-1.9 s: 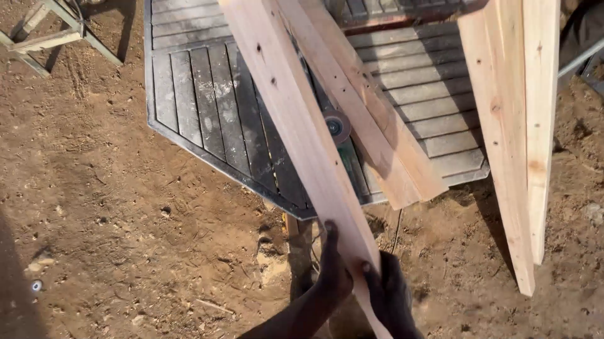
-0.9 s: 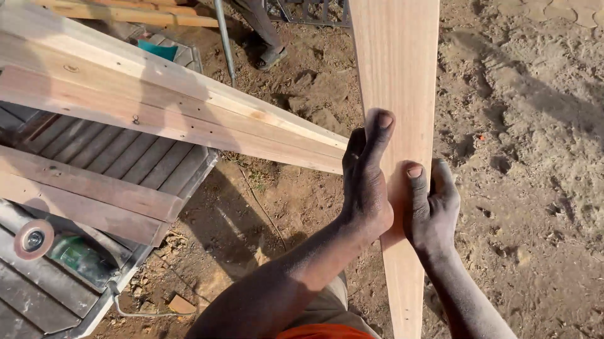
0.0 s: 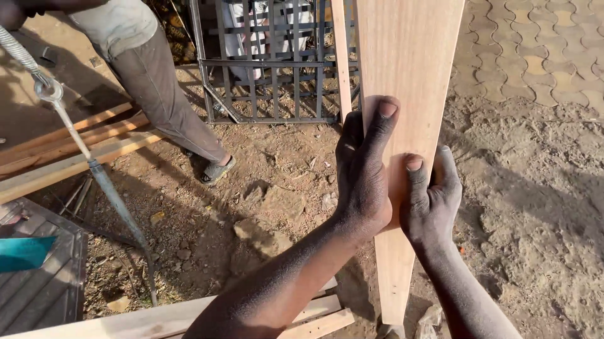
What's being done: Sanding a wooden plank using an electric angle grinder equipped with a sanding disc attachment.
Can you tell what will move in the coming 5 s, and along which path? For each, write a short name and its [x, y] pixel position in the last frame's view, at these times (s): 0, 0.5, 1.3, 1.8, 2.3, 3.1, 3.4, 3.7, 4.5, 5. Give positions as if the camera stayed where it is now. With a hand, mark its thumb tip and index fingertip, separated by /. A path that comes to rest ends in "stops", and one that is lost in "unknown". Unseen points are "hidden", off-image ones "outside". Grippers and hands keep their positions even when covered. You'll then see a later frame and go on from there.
long pale wooden plank: [404, 122] outside outside outside outside outside outside outside [369, 1] hidden
left hand: [393, 100]/[390, 110] outside outside outside outside [365, 3]/outside [360, 1]/outside outside [365, 34]/[355, 43] [423, 91]/[411, 99]
right hand: [417, 157]/[415, 151] [430, 10]/[421, 17] outside outside outside outside outside outside [360, 33]/[361, 39] [376, 80]/[372, 91]

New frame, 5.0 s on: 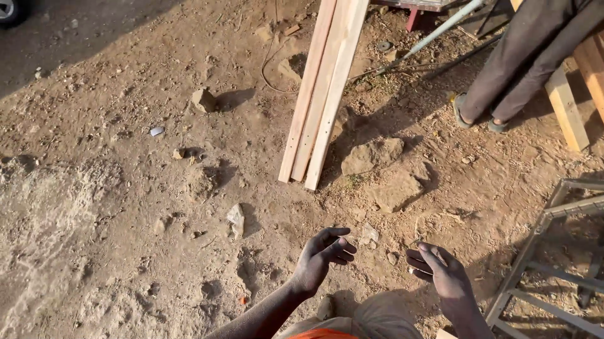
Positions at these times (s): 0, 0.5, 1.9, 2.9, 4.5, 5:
left hand: [344, 241]/[351, 233] [272, 134]/[278, 134] outside outside outside outside
right hand: [421, 250]/[415, 246] [341, 141]/[338, 143] outside outside unknown

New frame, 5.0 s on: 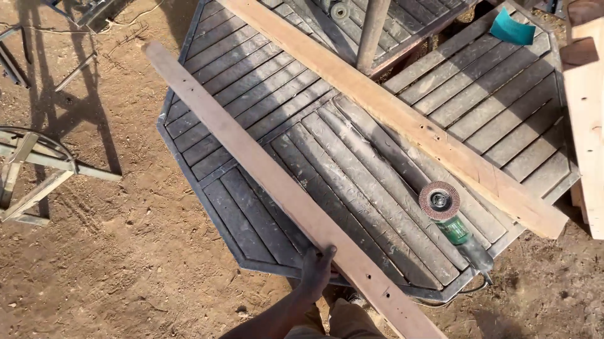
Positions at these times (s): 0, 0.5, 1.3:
long pinkish wooden plank with drilled holes: [283, 188] [317, 170] [281, 139]
green angle grinder with sanding disc: [454, 229] [454, 229] [483, 237]
left hand: [334, 246]/[328, 253] [347, 243]/[337, 211] [330, 241]/[323, 197]

